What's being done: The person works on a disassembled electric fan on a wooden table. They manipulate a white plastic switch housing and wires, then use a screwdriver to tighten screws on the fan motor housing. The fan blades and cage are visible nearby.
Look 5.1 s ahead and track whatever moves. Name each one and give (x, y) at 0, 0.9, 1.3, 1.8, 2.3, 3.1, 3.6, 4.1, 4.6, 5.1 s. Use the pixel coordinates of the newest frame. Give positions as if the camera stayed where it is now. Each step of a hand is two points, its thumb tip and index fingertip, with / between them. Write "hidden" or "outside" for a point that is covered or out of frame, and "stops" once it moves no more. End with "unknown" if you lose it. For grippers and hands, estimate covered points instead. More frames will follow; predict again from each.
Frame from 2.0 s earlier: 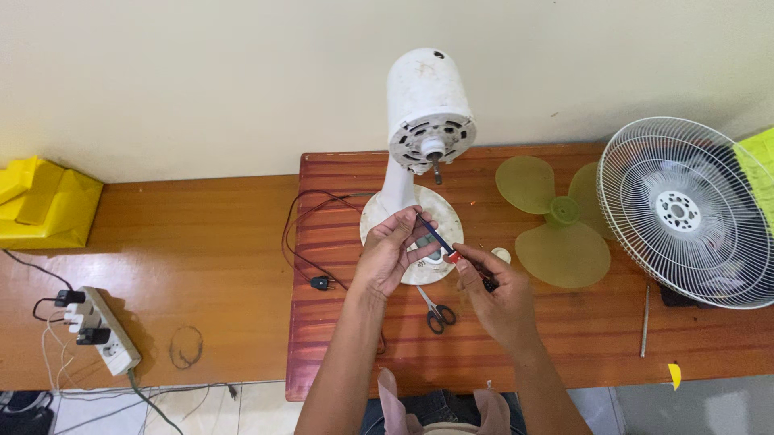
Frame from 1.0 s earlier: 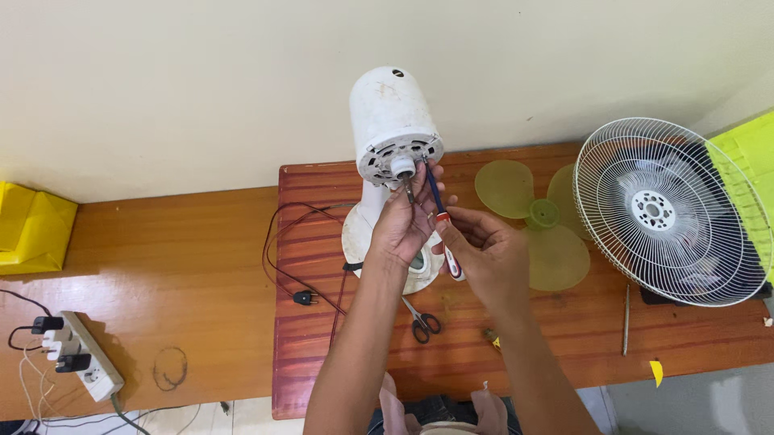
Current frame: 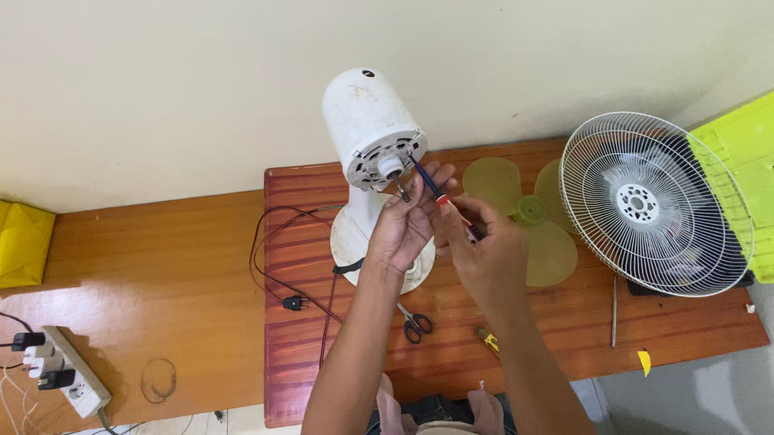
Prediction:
screwdriver with red, white and blue handle: (445, 202) (440, 201) (438, 205) (446, 205) (482, 252) (481, 250) (497, 240) (457, 247) (426, 246) (421, 241)
small metal screw: hidden hidden hidden hidden hidden hidden (424, 225) (405, 209) (395, 199) (395, 182)
left hand: (415, 180)/(432, 171) (419, 179)/(432, 167) (418, 178)/(427, 168) (426, 191)/(435, 182) (434, 269)/(434, 264) (439, 276)/(436, 273) (441, 220)/(439, 212) (401, 216)/(403, 208) (388, 200)/(387, 191) (388, 191)/(395, 182)
right hand: (443, 212)/(450, 201) (433, 221)/(452, 200) (425, 226)/(452, 195) (442, 221)/(456, 202) (479, 261)/(484, 256) (477, 261)/(481, 256) (496, 250)/(496, 230) (458, 259)/(457, 236) (426, 258)/(432, 237) (422, 252)/(425, 236)

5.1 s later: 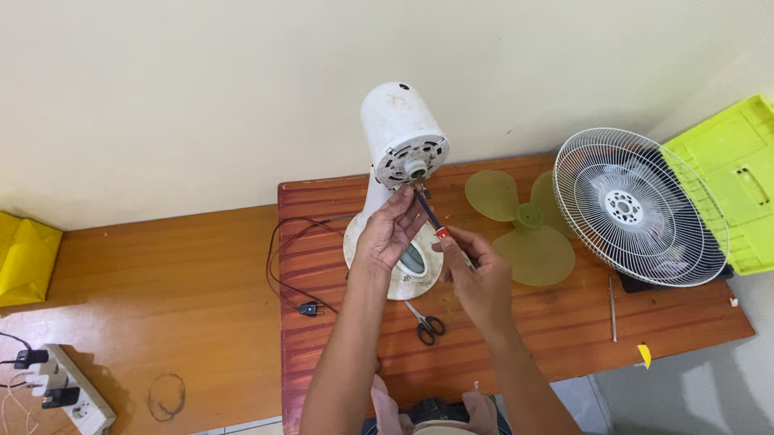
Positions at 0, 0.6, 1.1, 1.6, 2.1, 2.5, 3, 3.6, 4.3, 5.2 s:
screwdriver with red, white and blue handle: (443, 233) (440, 217) (437, 213) (430, 213) (433, 216) (432, 212) (435, 212) (435, 207) (431, 209) (456, 204)
left hand: (407, 194)/(412, 186) (407, 182)/(413, 180) (420, 189)/(433, 185) (409, 183)/(429, 180) (420, 191)/(427, 186) (420, 190)/(428, 189) (417, 187)/(428, 182) (422, 127)/(360, 109) (413, 132)/(352, 123) (420, 159)/(363, 121)
right hand: (445, 242)/(445, 230) (437, 228)/(448, 212) (424, 226)/(456, 205) (432, 227)/(436, 227) (420, 227)/(449, 210) (430, 221)/(444, 214) (433, 225)/(441, 219) (433, 219)/(441, 202) (432, 207)/(431, 209) (446, 210)/(453, 187)

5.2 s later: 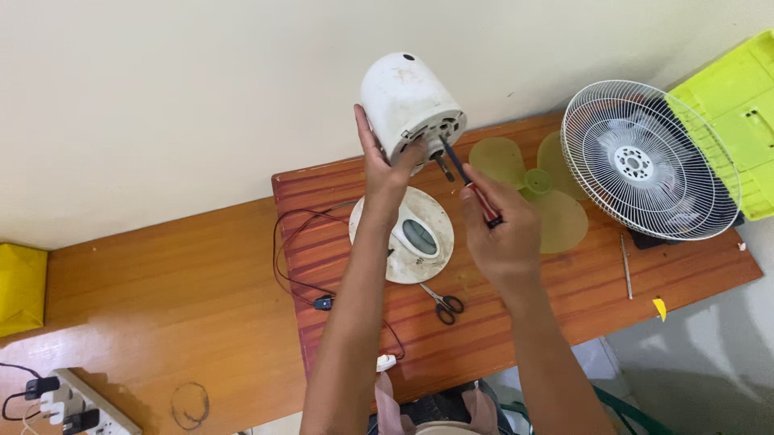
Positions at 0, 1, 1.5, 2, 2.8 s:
screwdriver with red, white and blue handle: (470, 185) (454, 173) (451, 177) (475, 185) (465, 179)
right hand: (460, 193)/(465, 167) (448, 181)/(450, 154) (445, 183)/(452, 162) (467, 194)/(471, 165) (460, 188)/(461, 160)

